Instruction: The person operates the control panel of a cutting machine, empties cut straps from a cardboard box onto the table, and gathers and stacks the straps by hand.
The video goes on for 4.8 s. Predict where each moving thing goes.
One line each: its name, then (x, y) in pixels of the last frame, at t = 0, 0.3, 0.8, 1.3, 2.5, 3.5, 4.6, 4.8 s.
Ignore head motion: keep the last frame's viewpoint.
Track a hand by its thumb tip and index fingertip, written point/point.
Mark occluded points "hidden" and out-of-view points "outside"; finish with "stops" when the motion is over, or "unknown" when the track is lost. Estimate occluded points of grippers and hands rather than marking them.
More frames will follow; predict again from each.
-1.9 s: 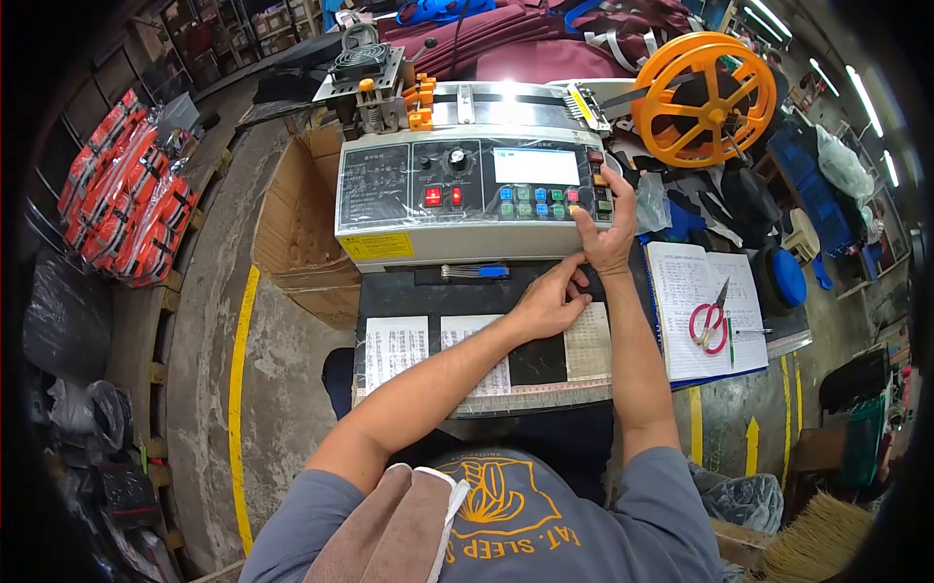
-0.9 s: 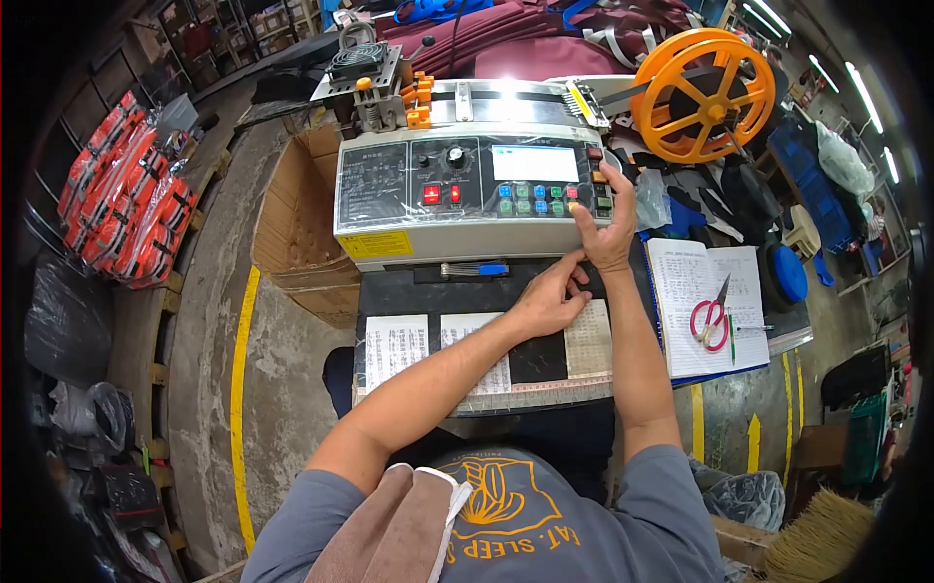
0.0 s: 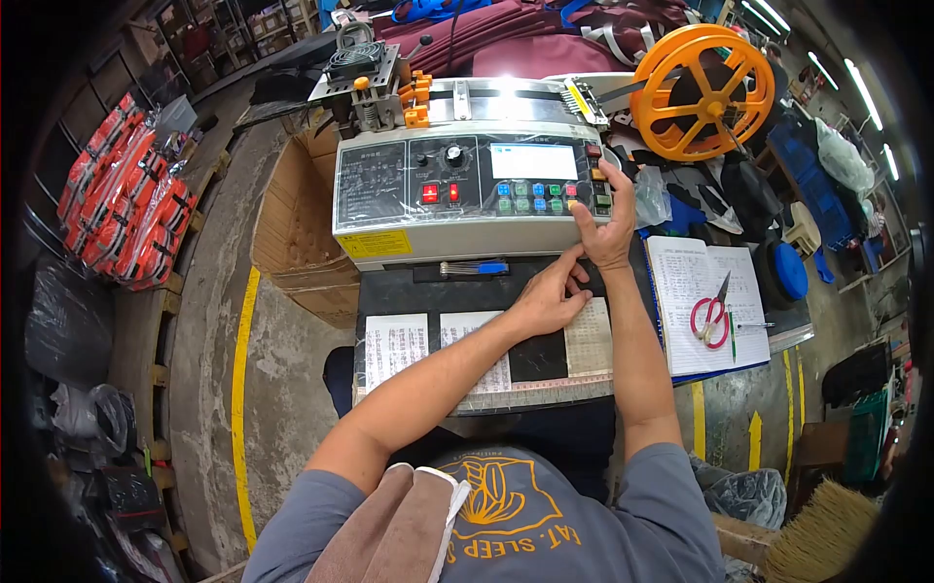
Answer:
brown cardboard box: (305, 226) (305, 226) (305, 226) (305, 226) (305, 226) (313, 223) (214, 384) (248, 437)
left hand: (587, 297)/(584, 247) (586, 297)/(586, 249) (586, 297)/(587, 251) (586, 298)/(587, 251) (586, 293)/(589, 254) (309, 247)/(325, 253) (257, 516)/(246, 497) (259, 554)/(243, 531)

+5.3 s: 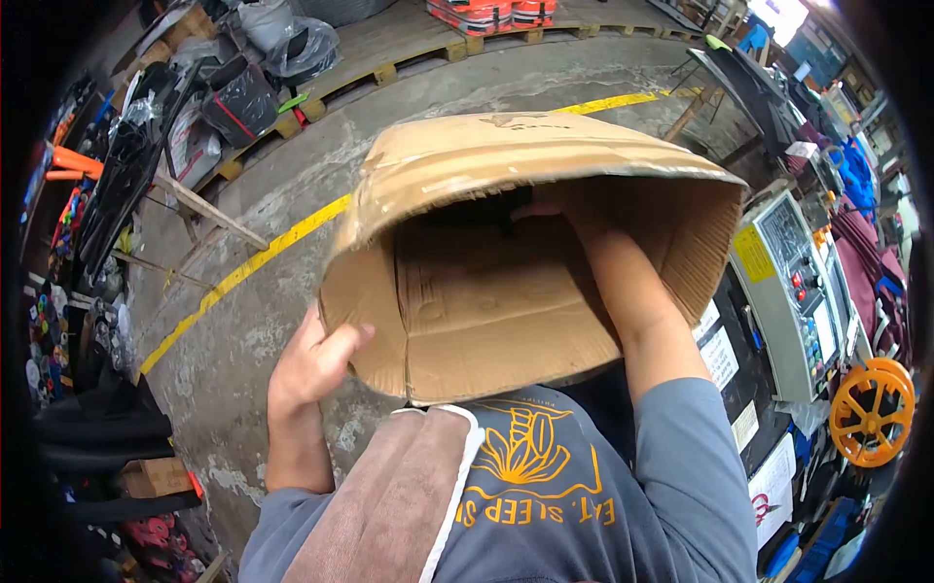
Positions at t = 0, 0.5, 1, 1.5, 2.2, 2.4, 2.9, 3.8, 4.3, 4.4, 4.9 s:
brown cardboard box: (518, 255) (484, 250) (474, 237) (489, 229) (505, 222) (510, 223) (511, 211) (494, 282) (484, 272) (484, 267) (495, 265)
large bunch of black straps: (482, 208) (466, 208) (454, 208) (452, 190) (702, 271) (814, 375) (761, 444) stops
left hand: (361, 329)/(373, 301) (325, 337)/(339, 303) (331, 271)/(347, 241) (346, 242)/(353, 207) (360, 175)/(360, 166) (343, 161)/(344, 152) (343, 159)/(343, 149) (326, 288)/(333, 253) (319, 272)/(324, 234) (321, 269)/(325, 233) (332, 259)/(337, 216)
right hand: (519, 212)/(517, 146) (472, 213)/(484, 159) (462, 214)/(480, 170) (469, 178)/(463, 158) (686, 276)/(683, 236) (805, 372)/(814, 353) (775, 437)/(774, 446) (556, 245)/(540, 233) (541, 221)/(539, 208) (541, 215)/(541, 200) (510, 219)/(506, 198)

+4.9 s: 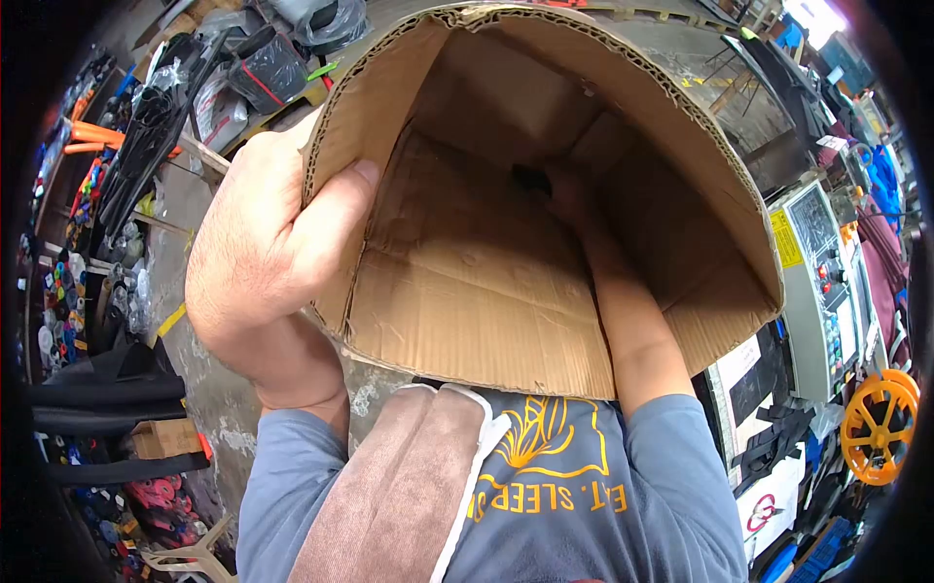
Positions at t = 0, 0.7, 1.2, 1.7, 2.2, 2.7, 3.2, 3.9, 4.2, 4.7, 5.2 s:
brown cardboard box: (528, 204) (525, 206) (534, 204) (537, 207) (538, 217) (527, 201) (532, 178) (633, 138) (665, 134) (721, 138) (730, 172)
small bundle of black straps: (534, 179) (591, 127) (574, 199) (587, 169) (569, 196) (586, 161) (585, 175) (814, 442) (788, 494) (777, 494) (779, 504)
left hand: (362, 171)/(371, 134) (372, 157)/(379, 131) (372, 160)/(375, 136) (366, 158)/(369, 138) (358, 169)/(356, 152) (345, 170)/(346, 158) (355, 151)/(347, 149) (567, 122)/(554, 114) (627, 113)/(584, 71) (690, 137)/(655, 108) (716, 179)/(664, 154)
right hand: (541, 184)/(537, 163) (581, 148)/(580, 144) (570, 198)/(570, 185) (577, 178)/(574, 176) (567, 181)/(569, 162) (581, 146)/(583, 130) (585, 158)/(585, 148) (813, 412)/(821, 394) (795, 467)/(804, 458) (782, 467)/(791, 459) (781, 476)/(787, 474)

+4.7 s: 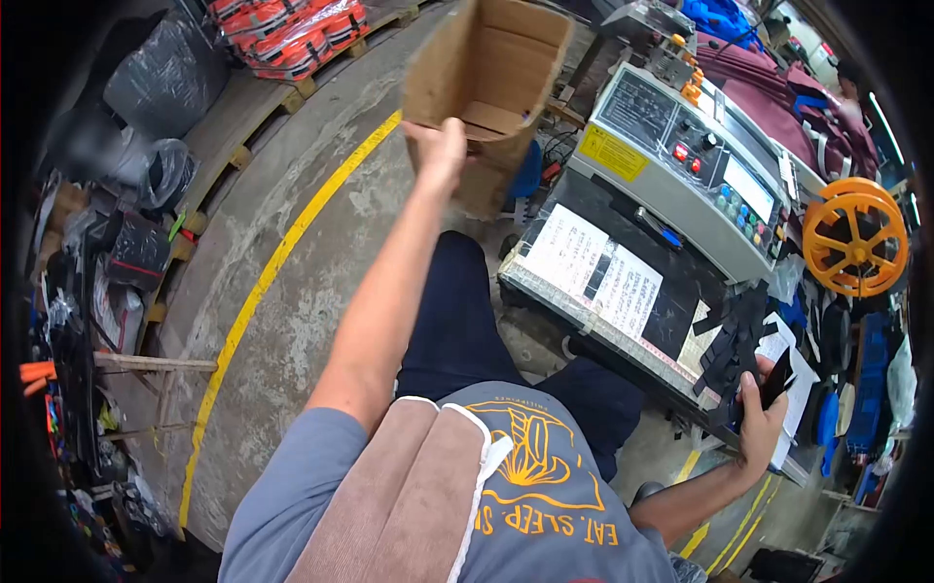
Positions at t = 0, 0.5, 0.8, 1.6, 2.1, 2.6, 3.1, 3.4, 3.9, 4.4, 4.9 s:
brown cardboard box: (486, 99) (523, 121) (534, 110) stops
small bundle of black straps: (772, 382) (773, 390) (785, 366) (694, 298) (688, 304) (672, 292) (650, 251) (645, 255) (655, 275) (647, 256) (653, 258)
left hand: (457, 121)/(415, 115) (511, 139)/(458, 145) (477, 173)/(445, 158) (681, 315)/(698, 298) (676, 329)/(689, 315) (681, 285)/(685, 282) (662, 248)/(668, 237) (660, 244)/(672, 253) (675, 252)/(672, 260) (662, 236)/(668, 252) (671, 250)/(672, 265)
right hand: (746, 377)/(755, 360) (752, 386)/(761, 374) (763, 353)/(762, 363) (698, 336)/(732, 321) (726, 337)/(731, 328) (715, 318)/(722, 314) (697, 303)/(704, 296) (718, 317)/(728, 316) (674, 268)/(688, 253) (772, 301)/(783, 299) (747, 314)/(763, 324)

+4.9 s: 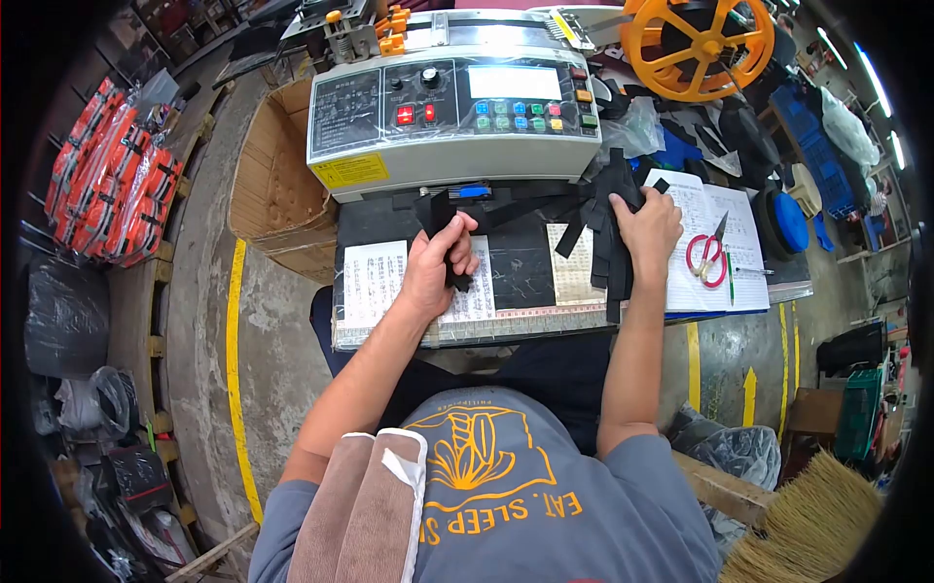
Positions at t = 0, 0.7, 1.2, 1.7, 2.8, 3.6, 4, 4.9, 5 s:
left hand: (456, 216)/(471, 226) (461, 218)/(479, 230) (446, 215)/(469, 215) (434, 213)/(458, 200) (459, 217)/(460, 197) (457, 216)/(468, 220) (464, 223)/(468, 205) (446, 213)/(451, 207) (449, 214)/(453, 208)
right hand: (617, 195)/(645, 191) (607, 189)/(620, 182) (647, 151)/(642, 142) (473, 205)/(467, 184) (690, 223)/(695, 213) (603, 208)/(629, 200) (636, 182)/(646, 182) (611, 255)/(628, 248) (618, 274)/(636, 269)

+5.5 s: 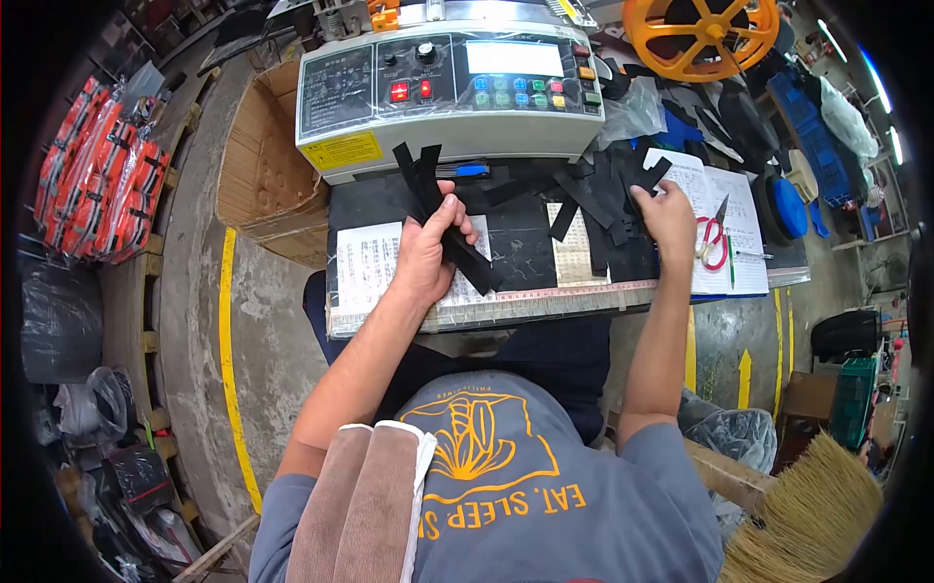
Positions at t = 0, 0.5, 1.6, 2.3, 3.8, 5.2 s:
small bundle of black straps: (441, 219) (445, 222) (444, 221) (423, 204) (438, 222) (439, 222)
right hand: (638, 189)/(655, 184) (637, 178)/(650, 176) (630, 201)/(640, 186) (453, 215)/(443, 179) (620, 194)/(648, 193) (627, 202)/(638, 189)

